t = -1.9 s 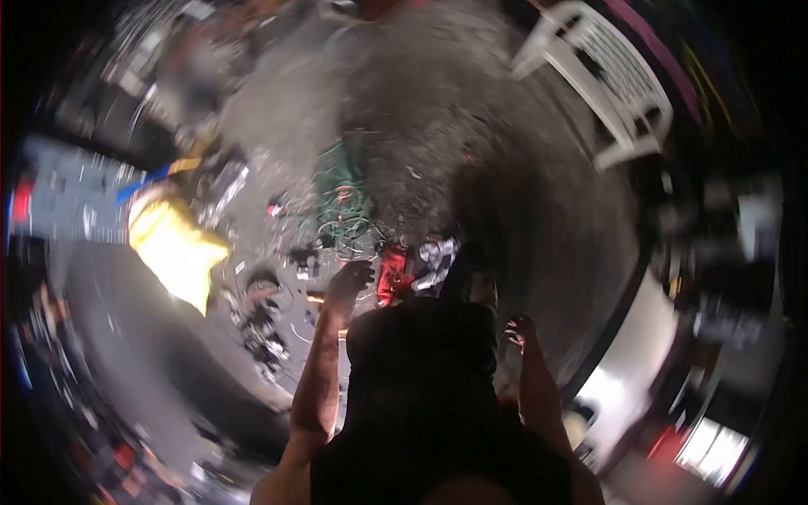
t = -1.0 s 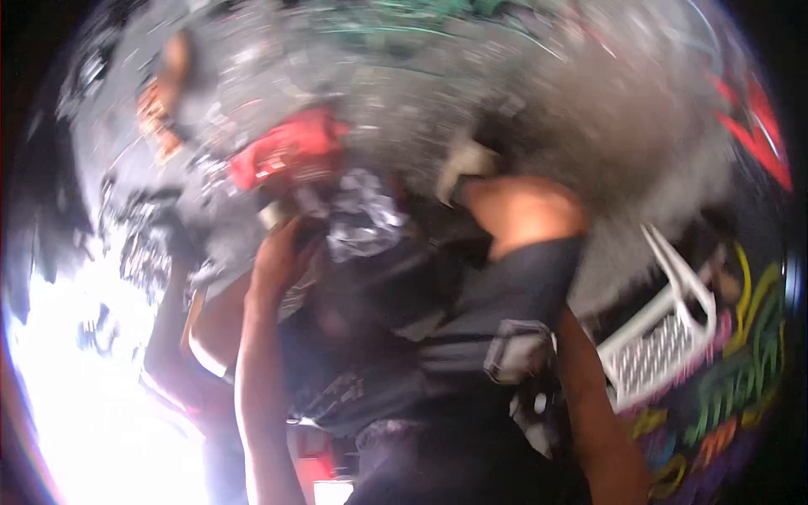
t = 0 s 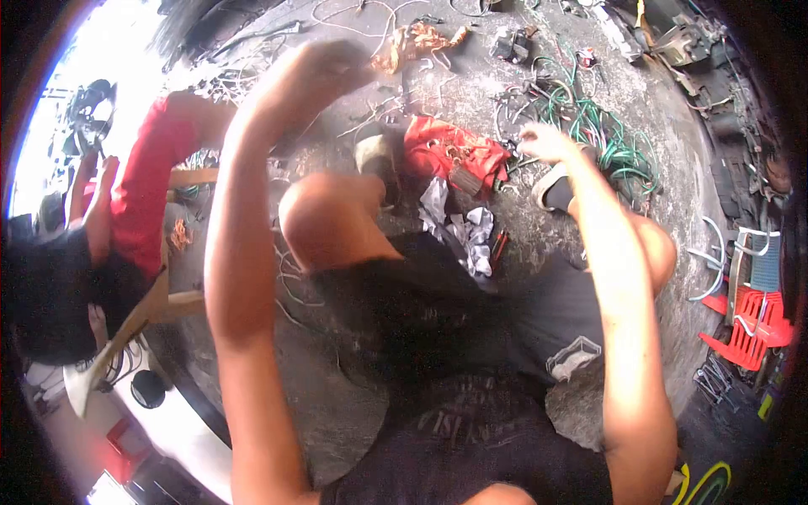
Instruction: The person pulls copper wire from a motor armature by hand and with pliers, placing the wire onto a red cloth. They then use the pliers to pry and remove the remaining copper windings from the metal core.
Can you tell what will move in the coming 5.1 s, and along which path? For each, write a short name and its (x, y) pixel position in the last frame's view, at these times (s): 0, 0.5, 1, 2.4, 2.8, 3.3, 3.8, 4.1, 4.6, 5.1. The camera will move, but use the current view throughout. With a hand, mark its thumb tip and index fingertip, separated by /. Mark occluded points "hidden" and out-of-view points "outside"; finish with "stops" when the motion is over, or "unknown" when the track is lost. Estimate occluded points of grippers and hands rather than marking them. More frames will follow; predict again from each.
red cloth: (457, 150) (449, 151) (440, 144) (431, 124) stops
black tape strip: hidden (405, 83) (405, 83) (396, 64) (402, 37) (390, 83) (375, 85) (375, 85) (366, 92) (368, 97)
left hand: (363, 73)/(362, 58) (419, 133)/(423, 113) (393, 121)/(394, 113) (395, 88)/(387, 78) (421, 81)/(421, 88) (396, 106)/(398, 111) (363, 94)/(369, 99) (321, 92)/(342, 91) (362, 114)/(366, 118) (368, 118)/(370, 122)
right hand: (518, 148)/(519, 136) (489, 156)/(492, 143) (452, 124)/(455, 119) (437, 54)/(447, 46) (395, 63)/(398, 61) (377, 73)/(389, 67) (364, 65)/(365, 59) (377, 127)/(372, 124) (419, 53)/(435, 27) (440, 30)/(441, 26)

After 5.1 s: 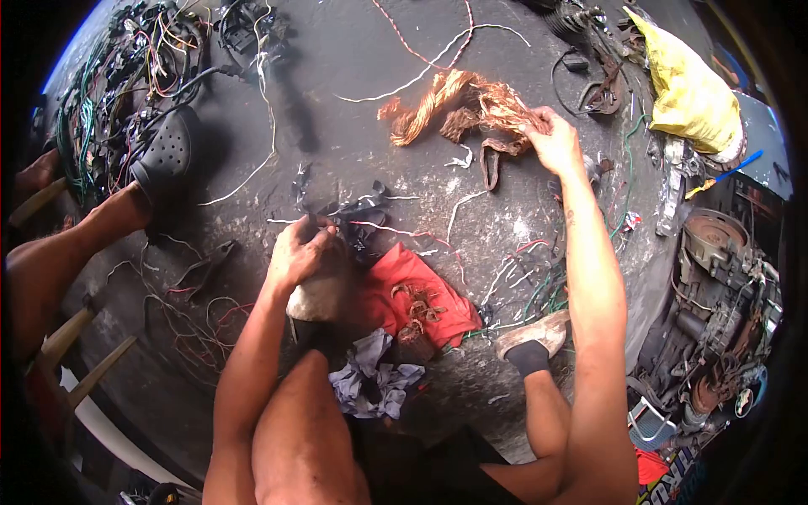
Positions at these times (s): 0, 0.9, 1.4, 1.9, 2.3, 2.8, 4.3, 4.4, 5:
small twisted copper wire bundle: (533, 124) (554, 139) (510, 159) (566, 157) (574, 101) (522, 110) hidden hidden hidden
right hand: (523, 122)/(528, 110) (525, 146)/(544, 149) (491, 183)/(518, 167) (555, 192)/(549, 147) (549, 123)/(558, 104) (489, 125)/(526, 109) (474, 124)/(476, 145) (477, 133)/(486, 154) (406, 102)/(496, 93)

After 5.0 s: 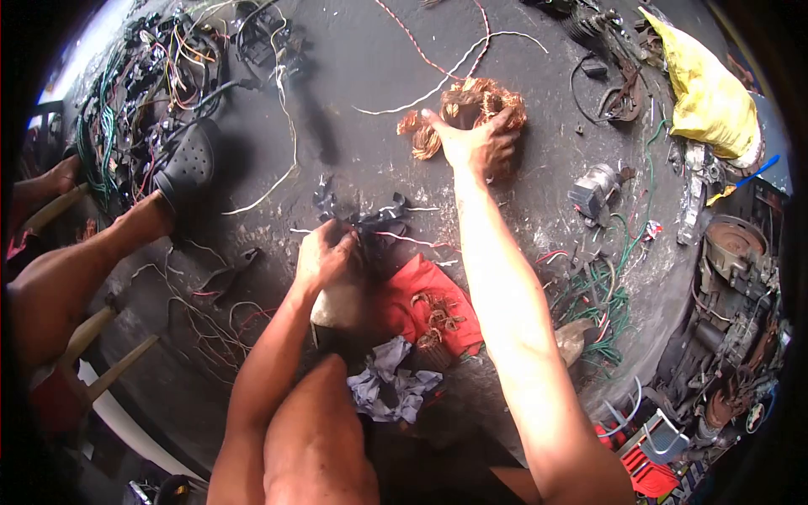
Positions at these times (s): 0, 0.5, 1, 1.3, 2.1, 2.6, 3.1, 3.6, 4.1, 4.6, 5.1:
motor armature: (432, 351) (432, 351) (432, 351) (432, 351) (432, 351) (436, 350) (438, 359) (420, 380) (380, 327) (378, 319) (374, 319)
large copper wire bundle: (465, 114) (506, 98) (536, 115) stops
left hand: (350, 232)/(348, 229) (348, 233)/(346, 229) (349, 232)/(348, 232) (271, 218)/(292, 221) (308, 257)/(295, 229) (305, 273)/(297, 241) (313, 283)/(308, 252) (391, 387)/(410, 354) (385, 326)/(398, 314) (375, 315)/(387, 297) (369, 307)/(378, 289)
right hand: (424, 114)/(513, 103) (490, 112)/(537, 83) (539, 119)/(582, 98) (488, 297)/(510, 278) (516, 190)/(521, 189) (430, 358)/(457, 344) (435, 368)/(455, 350) (407, 398)/(427, 365) (399, 366)/(401, 355) (420, 392)/(429, 383) (425, 394)/(438, 388)

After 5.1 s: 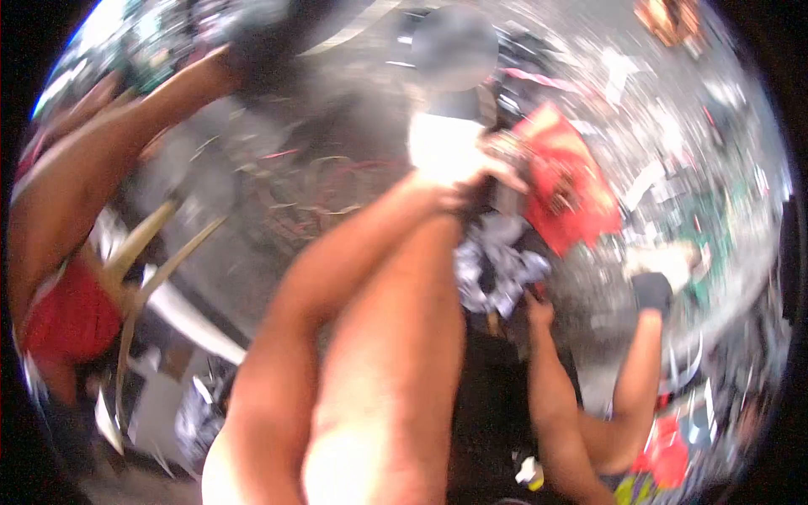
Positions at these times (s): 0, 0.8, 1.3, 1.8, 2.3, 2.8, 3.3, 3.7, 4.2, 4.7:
motor armature: (505, 174) (308, 138) (330, 149) (345, 164) (367, 172) (350, 218) hidden outside outside outside
metal pliers: (315, 123) (315, 123) (315, 123) (339, 132) (356, 133) (298, 106) hidden outside outside outside
left hand: (502, 156)/(510, 139) (328, 147)/(304, 116) (345, 162)/(326, 134) (357, 184)/(342, 159) (381, 189)/(367, 150) (385, 229)/(387, 129) unknown
right hand: (523, 287)/(535, 283) (503, 152)/(510, 135) (519, 214)/(522, 201) (514, 210)/(517, 199) (524, 216)/(528, 205) (451, 166)/(480, 75) outside outside (597, 497)/outside (606, 484)/(614, 490)

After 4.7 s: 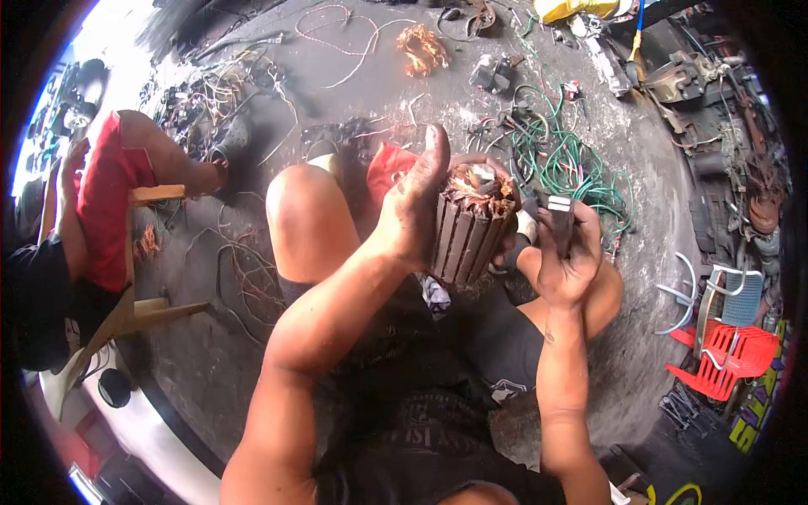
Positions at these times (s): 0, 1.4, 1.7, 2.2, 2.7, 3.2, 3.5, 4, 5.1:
motor armature: (472, 223) (460, 184) (464, 188) (454, 204) (437, 188) (459, 194) (453, 192) (423, 196) (266, 175)
metal pliers: (559, 221) (550, 227) (552, 222) (531, 239) (540, 233) (547, 229) (545, 231) (544, 283) (441, 212)
left hand: (407, 121)/(508, 185) (462, 165)/(464, 145) (480, 172)/(462, 159) (441, 164)/(451, 163) (384, 128)/(449, 144) (442, 145)/(459, 147) (502, 224)/(460, 163) (466, 287)/(447, 175) (205, 149)/(261, 134)
right hand: (547, 223)/(549, 207) (607, 273)/(594, 238) (636, 276)/(624, 234) (571, 280)/(585, 253) (586, 285)/(569, 252) (621, 288)/(604, 247) (627, 283)/(618, 247) (616, 320)/(601, 282) (446, 219)/(444, 219)

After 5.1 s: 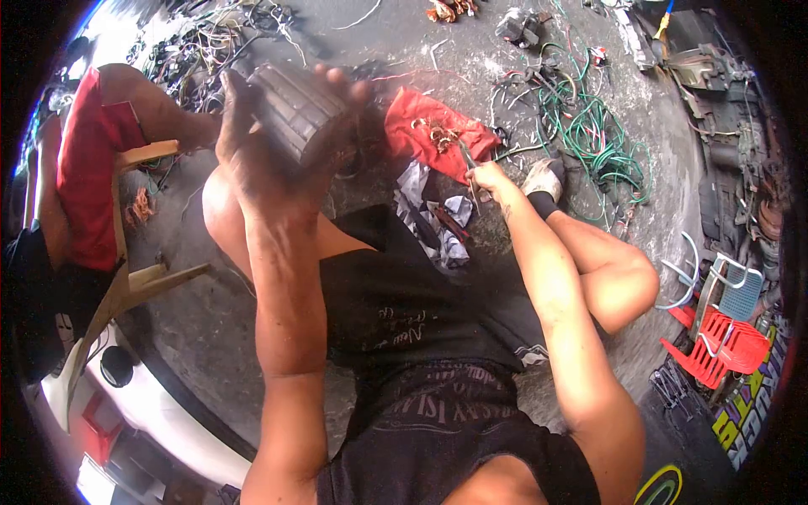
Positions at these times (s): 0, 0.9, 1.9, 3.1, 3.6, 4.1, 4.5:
motor armature: (297, 114) (504, 126) (496, 134) (506, 153) (501, 150) (487, 124) (482, 128)
metal pliers: (468, 164) (617, 199) (595, 169) (600, 173) (627, 176) (602, 165) (603, 200)
left hand: (213, 83)/(292, 61) (405, 58)/(515, 83) (464, 71)/(489, 88) (442, 31)/(539, 98) (449, 29)/(519, 92) (538, 72)/(519, 95) (520, 56)/(508, 88)
right hand: (470, 172)/(466, 171) (650, 271)/(662, 225) (671, 238)/(668, 210) (618, 225)/(633, 209) (709, 252)/(688, 199) (670, 253)/(665, 219) (651, 278)/(652, 248)

